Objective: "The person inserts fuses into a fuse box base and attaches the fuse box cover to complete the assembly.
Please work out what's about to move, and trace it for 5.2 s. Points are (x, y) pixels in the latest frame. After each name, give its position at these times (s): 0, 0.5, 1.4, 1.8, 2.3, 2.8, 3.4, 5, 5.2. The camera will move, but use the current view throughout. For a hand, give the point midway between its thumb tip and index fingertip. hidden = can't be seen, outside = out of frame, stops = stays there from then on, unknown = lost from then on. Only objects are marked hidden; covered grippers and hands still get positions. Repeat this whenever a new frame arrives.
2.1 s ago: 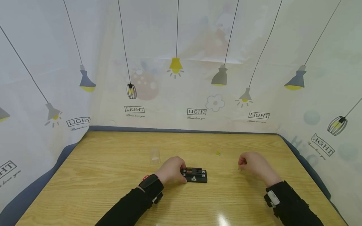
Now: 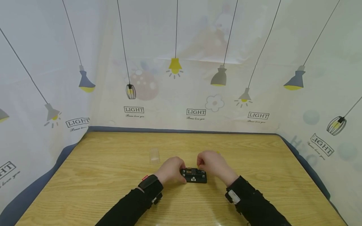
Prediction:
right hand: (198, 163) (197, 164) (197, 166) (197, 166) (197, 166) (203, 158) (214, 149) stops

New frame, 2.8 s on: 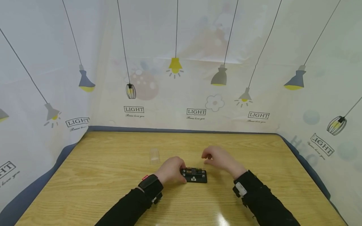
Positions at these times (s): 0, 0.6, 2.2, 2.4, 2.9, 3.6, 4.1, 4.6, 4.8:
right hand: (203, 158) (214, 149) (216, 150) (216, 151) (217, 151) (218, 151) (219, 152) (217, 154) (214, 156)

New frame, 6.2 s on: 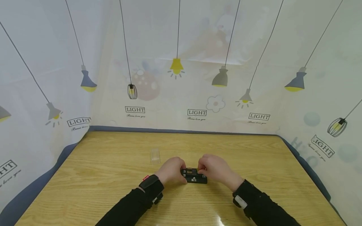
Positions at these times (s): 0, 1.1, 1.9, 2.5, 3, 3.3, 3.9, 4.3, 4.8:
left hand: (186, 173) (186, 173) (186, 173) (186, 173) (187, 173) (187, 173) (187, 173) (183, 165) (166, 152)

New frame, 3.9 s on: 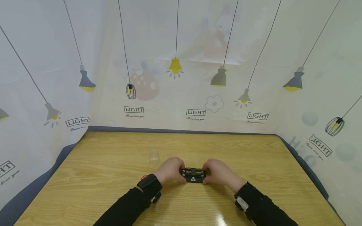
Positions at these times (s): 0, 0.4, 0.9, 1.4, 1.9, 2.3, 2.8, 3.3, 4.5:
clear plastic fuse box cover: (154, 156) (154, 156) (155, 155) (157, 154) (158, 153) (165, 152) (179, 156) (189, 160) (196, 171)
left hand: (186, 173) (182, 165) (165, 152) (160, 154) (158, 155) (166, 151) (180, 155) (189, 159) (195, 164)

